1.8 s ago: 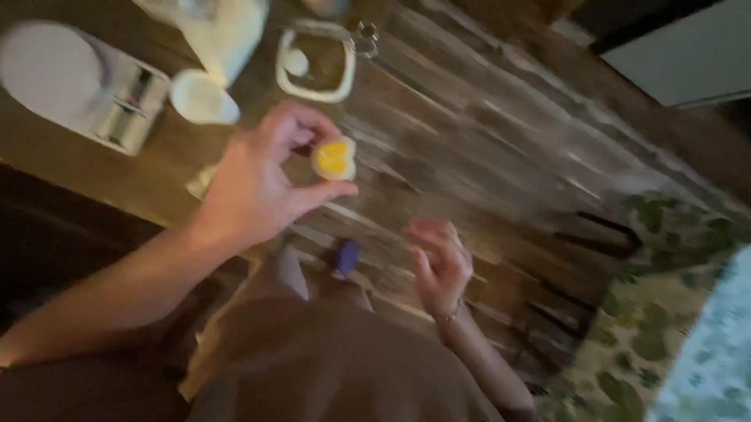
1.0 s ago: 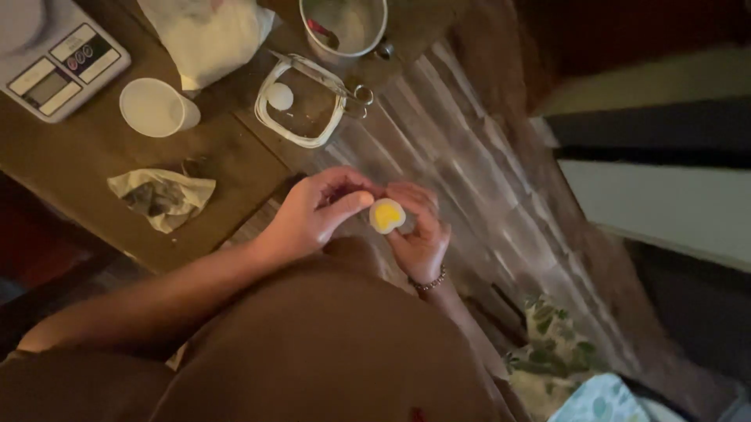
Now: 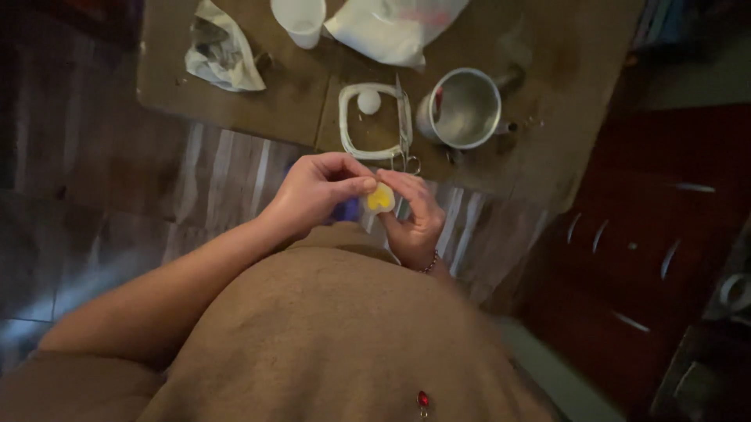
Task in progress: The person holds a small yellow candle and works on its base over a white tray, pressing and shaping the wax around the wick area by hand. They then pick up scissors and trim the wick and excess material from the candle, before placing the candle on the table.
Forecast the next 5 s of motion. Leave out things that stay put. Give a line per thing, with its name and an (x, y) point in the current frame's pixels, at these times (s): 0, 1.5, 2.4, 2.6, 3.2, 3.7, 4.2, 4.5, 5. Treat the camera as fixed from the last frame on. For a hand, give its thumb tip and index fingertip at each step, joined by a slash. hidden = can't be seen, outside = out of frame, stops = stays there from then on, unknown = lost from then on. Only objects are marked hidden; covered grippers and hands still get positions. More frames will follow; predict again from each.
small yellow candle in translucent mold: (379, 197) (390, 182) (389, 168) (389, 169) (386, 170) (388, 171) stops
left hand: (369, 183)/(370, 184) (384, 170)/(387, 169) (377, 160)/(377, 164) (375, 155)/(376, 162) (375, 161)/(378, 161) (373, 156)/(380, 167) (379, 163)/(379, 168) (381, 163)/(379, 171) (381, 166)/(381, 176)
right hand: (373, 198)/(387, 176) (397, 186)/(391, 152) (384, 177)/(384, 151) (385, 174)/(386, 147) (387, 176)/(390, 151) (386, 175)/(393, 154) (390, 182)/(389, 152) (394, 177)/(387, 151) (395, 178)/(389, 155)

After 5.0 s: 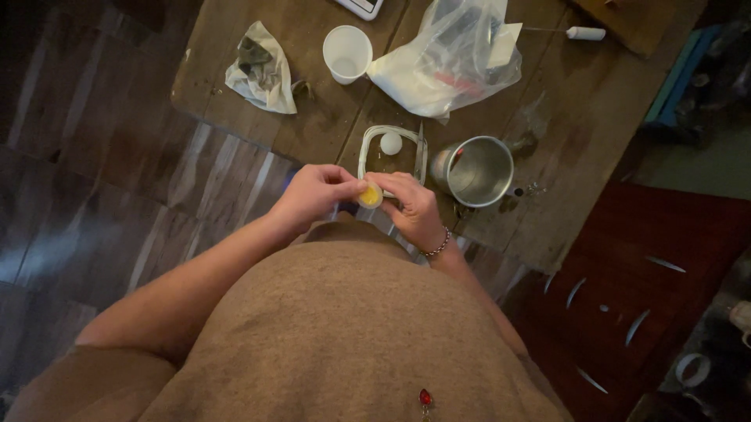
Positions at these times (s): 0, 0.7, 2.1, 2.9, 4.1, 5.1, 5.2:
left hand: (362, 185)/(359, 194) (362, 176)/(364, 181) (364, 178)/(367, 171) (365, 177)/(368, 176) (371, 183)/(366, 190) stops
right hand: (374, 200)/(372, 178) (369, 198)/(380, 175) (371, 196)/(379, 173) (379, 192)/(381, 174) (378, 205)/(379, 184) (377, 202)/(383, 177) (381, 201)/(390, 172)

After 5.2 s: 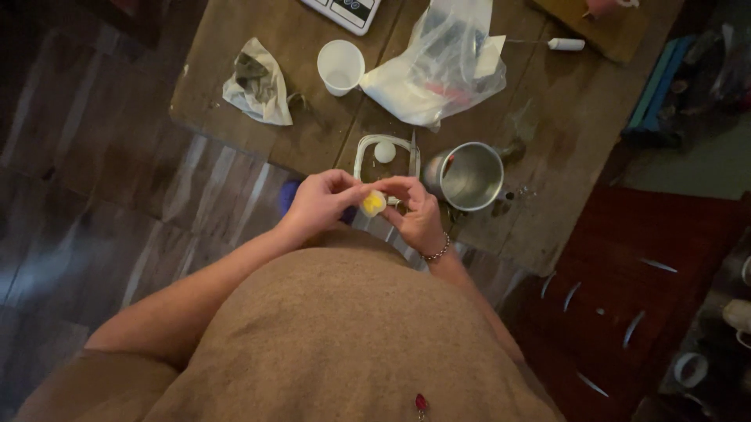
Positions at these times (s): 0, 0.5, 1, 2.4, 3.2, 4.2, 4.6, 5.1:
small yellow candle in translucent mold: (373, 203) (371, 199) (371, 197) (389, 178) (390, 184) (388, 181) (389, 181) (393, 184)
left hand: (363, 188)/(358, 197) (360, 187)/(362, 194) (362, 183)/(362, 191) (365, 176)/(371, 170) (379, 184)/(389, 164) (386, 182)/(387, 177) (379, 184)/(386, 180) (381, 209)/(393, 164)
right hand: (376, 207)/(383, 178) (376, 204)/(378, 183) (369, 207)/(376, 180) (394, 186)/(398, 166) (397, 191)/(406, 162) (396, 186)/(400, 169) (401, 187)/(405, 181) (406, 183)/(410, 179)

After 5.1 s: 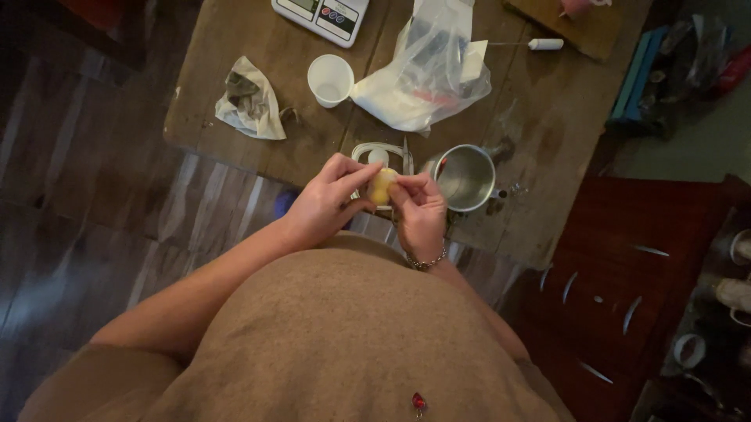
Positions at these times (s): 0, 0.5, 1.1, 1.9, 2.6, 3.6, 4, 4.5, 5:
small yellow candle in translucent mold: (383, 185) (382, 184) (381, 178) (381, 179) (381, 179) (380, 178) (382, 174) (380, 169) (387, 167)
left hand: (371, 211)/(380, 165) (376, 206)/(377, 179) (369, 194)/(377, 158) (365, 193)/(383, 170) (367, 190)/(381, 167) (369, 194)/(378, 163) (370, 192)/(376, 171) (370, 185)/(369, 176) (371, 186)/(380, 163)
right hand: (396, 185)/(400, 180) (397, 183)/(399, 179) (395, 180)/(396, 175) (395, 175)/(396, 166) (394, 175)/(397, 173) (383, 192)/(395, 167) (386, 192)/(404, 162) (388, 188)/(395, 177) (385, 188)/(400, 163)

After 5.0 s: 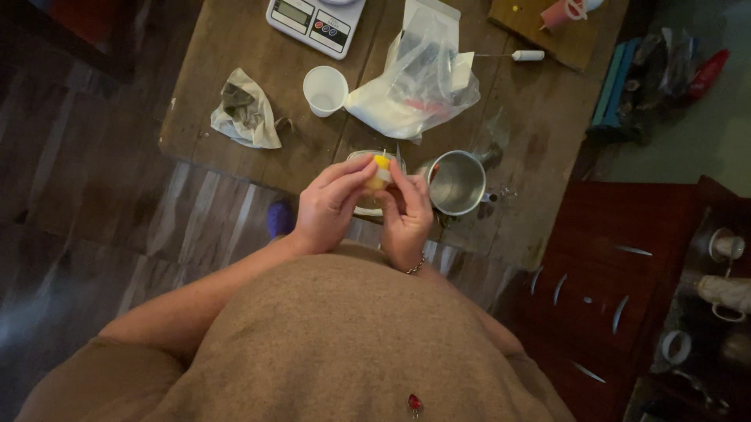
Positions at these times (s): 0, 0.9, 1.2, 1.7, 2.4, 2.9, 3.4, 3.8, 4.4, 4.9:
left hand: (364, 188)/(373, 165) (365, 182)/(370, 171) (361, 183)/(372, 155) (364, 183)/(370, 171) (367, 184)/(376, 156) (367, 181)/(375, 166) (367, 183)/(368, 161) (368, 180)/(370, 162) (368, 190)/(375, 183) (374, 188)/(367, 156)
right hand: (378, 190)/(393, 165) (384, 183)/(393, 165) (382, 185)/(387, 159) (382, 183)/(386, 178) (385, 182)/(394, 158) (383, 181)/(389, 164) (389, 182)/(392, 172) (387, 183)/(394, 174) (390, 183)/(392, 168) (394, 181)/(399, 167)

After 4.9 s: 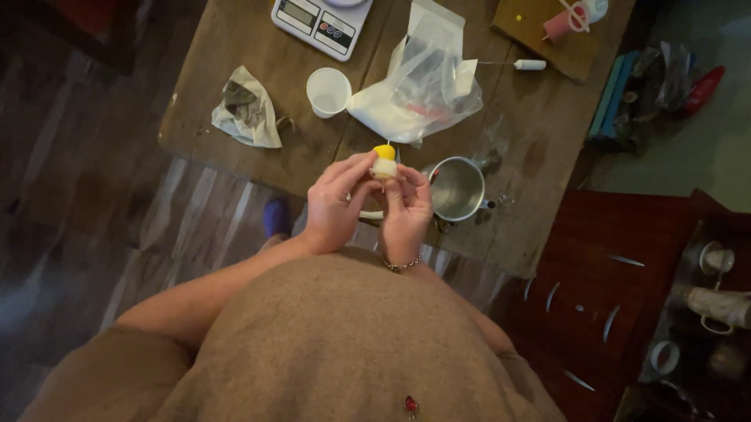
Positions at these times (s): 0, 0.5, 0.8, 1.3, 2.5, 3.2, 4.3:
small yellow candle in translucent mold: (385, 159) (384, 160) (385, 160) (380, 164) (380, 172) (374, 171) (378, 166)
left hand: (375, 187)/(370, 155) (370, 182)/(372, 156) (369, 180)/(376, 162) (368, 186)/(373, 180) (362, 191)/(361, 183) (369, 204)/(371, 192) (363, 191)/(358, 177)
right hand: (394, 181)/(399, 168) (383, 184)/(396, 160) (389, 185)/(396, 162) (386, 187)/(390, 175) (376, 195)/(383, 176) (377, 195)/(382, 181) (381, 187)/(383, 172)

